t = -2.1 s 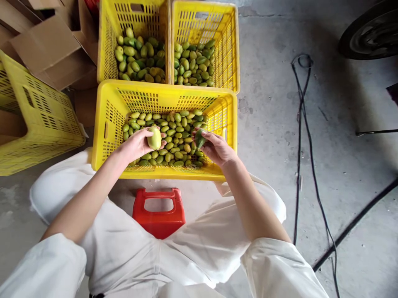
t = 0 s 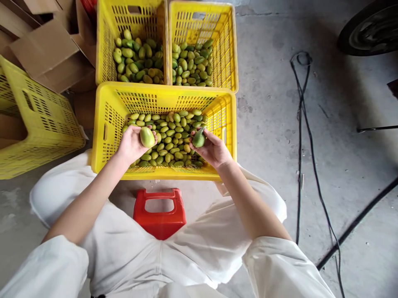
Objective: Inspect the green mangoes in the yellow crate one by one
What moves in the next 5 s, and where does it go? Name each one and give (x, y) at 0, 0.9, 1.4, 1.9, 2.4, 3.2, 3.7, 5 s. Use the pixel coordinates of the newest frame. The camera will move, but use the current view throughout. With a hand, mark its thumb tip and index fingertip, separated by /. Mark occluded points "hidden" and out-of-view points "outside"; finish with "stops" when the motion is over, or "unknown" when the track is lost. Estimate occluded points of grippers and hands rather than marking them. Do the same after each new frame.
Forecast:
pale yellow-green mango: (147, 137) (155, 130) (142, 136) (149, 132) (153, 133) (151, 136) (149, 134) (148, 134)
dark green mango: (199, 138) (195, 141) (201, 148) (192, 141) (199, 140) (200, 141) (198, 136) (196, 133)
left hand: (147, 123)/(146, 125) (160, 129)/(151, 126) (149, 122)/(143, 129) (147, 124)/(150, 123) (152, 121)/(148, 126) (158, 126)/(151, 130) (149, 124)/(150, 125) (157, 128)/(154, 127)
right hand: (198, 127)/(200, 130) (189, 134)/(197, 136) (191, 136)/(199, 135) (190, 137)/(192, 131) (194, 129)/(195, 133) (197, 130)/(197, 131) (197, 134)/(197, 129) (194, 133)/(194, 128)

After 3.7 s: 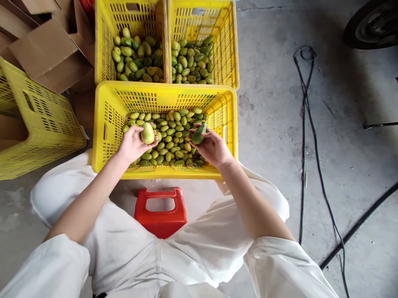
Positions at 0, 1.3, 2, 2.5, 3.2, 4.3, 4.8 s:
pale yellow-green mango: (148, 133) (147, 133) (152, 135) (140, 137) (144, 128) (153, 136) (149, 138)
dark green mango: (198, 135) (196, 132) (205, 136) (207, 138) (202, 139) (198, 140) (194, 142)
left hand: (148, 123)/(150, 124) (156, 127)/(154, 126) (154, 122)/(152, 129) (149, 117)/(145, 126) (147, 115)/(145, 120) (154, 125)/(151, 129) (150, 126)/(152, 132)
right hand: (197, 133)/(197, 127) (194, 132)/(194, 126) (204, 122)/(200, 130) (195, 133)/(205, 132) (190, 135)/(198, 132) (193, 127)/(192, 137) (188, 138)/(189, 135)

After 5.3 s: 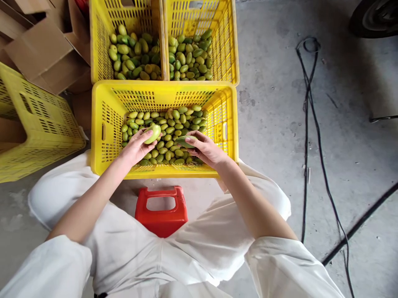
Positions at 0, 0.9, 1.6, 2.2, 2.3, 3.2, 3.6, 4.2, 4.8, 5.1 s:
pale yellow-green mango: (152, 133) (151, 135) (144, 140) (155, 139) (152, 140) (142, 140) (143, 141) (152, 137) (140, 130) (141, 130)
dark green mango: (185, 142) (194, 135) (204, 128) (196, 133) (195, 132) (200, 137) (195, 137) (195, 138) (201, 133) (204, 139)
left hand: (158, 127)/(153, 129) (152, 124)/(153, 128) (151, 131)/(145, 133) (161, 137)/(158, 134) (161, 139)/(157, 134) (148, 125)/(145, 134) (152, 122)/(148, 133) (158, 132)/(161, 125) (148, 118)/(144, 129) (150, 126)/(145, 126)
right hand: (185, 137)/(189, 138) (193, 130)/(194, 128) (192, 126)/(196, 130) (194, 126)/(194, 128) (195, 126)/(193, 128) (188, 131)/(195, 134) (191, 127)/(193, 129) (183, 141)/(192, 131) (200, 122)/(198, 131) (196, 130)/(201, 132)

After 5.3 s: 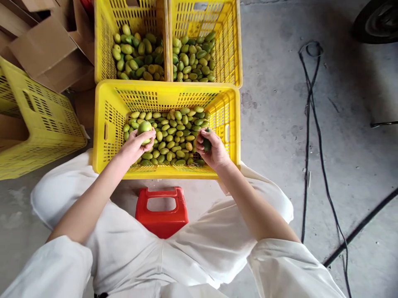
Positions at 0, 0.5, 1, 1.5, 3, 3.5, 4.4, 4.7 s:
pale yellow-green mango: (145, 132) (148, 136) (142, 138) (146, 142) (151, 137) (150, 139) (150, 136) (156, 134)
dark green mango: (206, 142) (205, 142) (198, 137) (209, 137) (213, 125) (216, 130) (212, 132) (205, 130)
left hand: (160, 132)/(152, 131) (157, 133)/(151, 132) (156, 126)/(146, 131) (158, 129)/(148, 133) (156, 121)/(153, 130) (158, 131)/(155, 132) (152, 129)/(154, 126) (157, 131)/(157, 128)
right hand: (199, 130)/(202, 134) (197, 131)/(203, 134) (200, 125)/(197, 129) (200, 126)/(205, 129) (213, 116)/(215, 121) (216, 121)/(219, 120) (211, 121)/(211, 121) (208, 124)/(208, 120)

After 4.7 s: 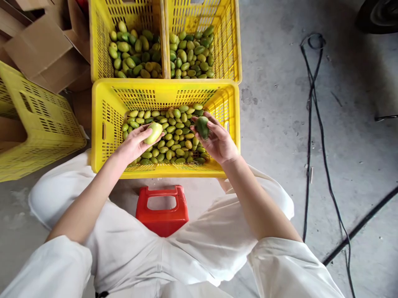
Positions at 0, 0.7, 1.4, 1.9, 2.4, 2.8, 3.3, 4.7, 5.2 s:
pale yellow-green mango: (153, 133) (135, 132) (143, 136) (147, 135) (148, 134) (142, 138) (152, 137) stops
dark green mango: (203, 127) (210, 132) (208, 139) (199, 134) (201, 135) (201, 137) (200, 129) (204, 134) (203, 134)
left hand: (154, 129)/(155, 126) (139, 116)/(136, 123) (157, 127)/(145, 131) (150, 124)/(149, 127) (149, 123)/(152, 125) (157, 132)/(150, 129) (158, 138)/(154, 131) (161, 137)/(157, 134) (158, 134)/(157, 129)
right hand: (205, 122)/(206, 117) (200, 124)/(205, 124) (198, 125)/(204, 128) (202, 122)/(198, 123) (195, 125)/(200, 123) (196, 124)/(200, 122) (201, 125)/(202, 118) (193, 128)/(202, 123) (199, 124)/(202, 123)

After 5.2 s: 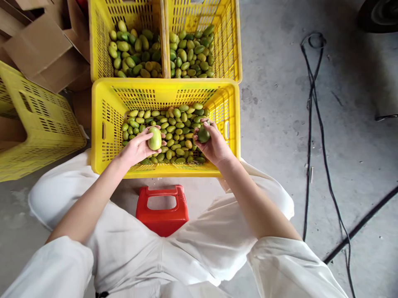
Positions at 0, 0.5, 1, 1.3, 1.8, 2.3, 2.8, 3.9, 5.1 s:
pale yellow-green mango: (154, 138) (147, 137) (148, 137) (145, 136) (146, 135) (144, 133) (141, 139) stops
left hand: (159, 134)/(158, 129) (161, 138)/(151, 131) (159, 133)/(148, 131) (160, 134)/(149, 130) (160, 133)/(149, 128) (149, 122)/(146, 126) (154, 125)/(145, 129) (151, 121)/(144, 126) (152, 120)/(144, 129)
right hand: (199, 124)/(202, 122) (195, 128)/(204, 125) (196, 126)/(198, 126) (192, 132)/(201, 129) (197, 125)/(205, 126) (197, 123)/(202, 124) (192, 130)/(203, 129) (193, 124)/(193, 126) (188, 135)/(196, 131)

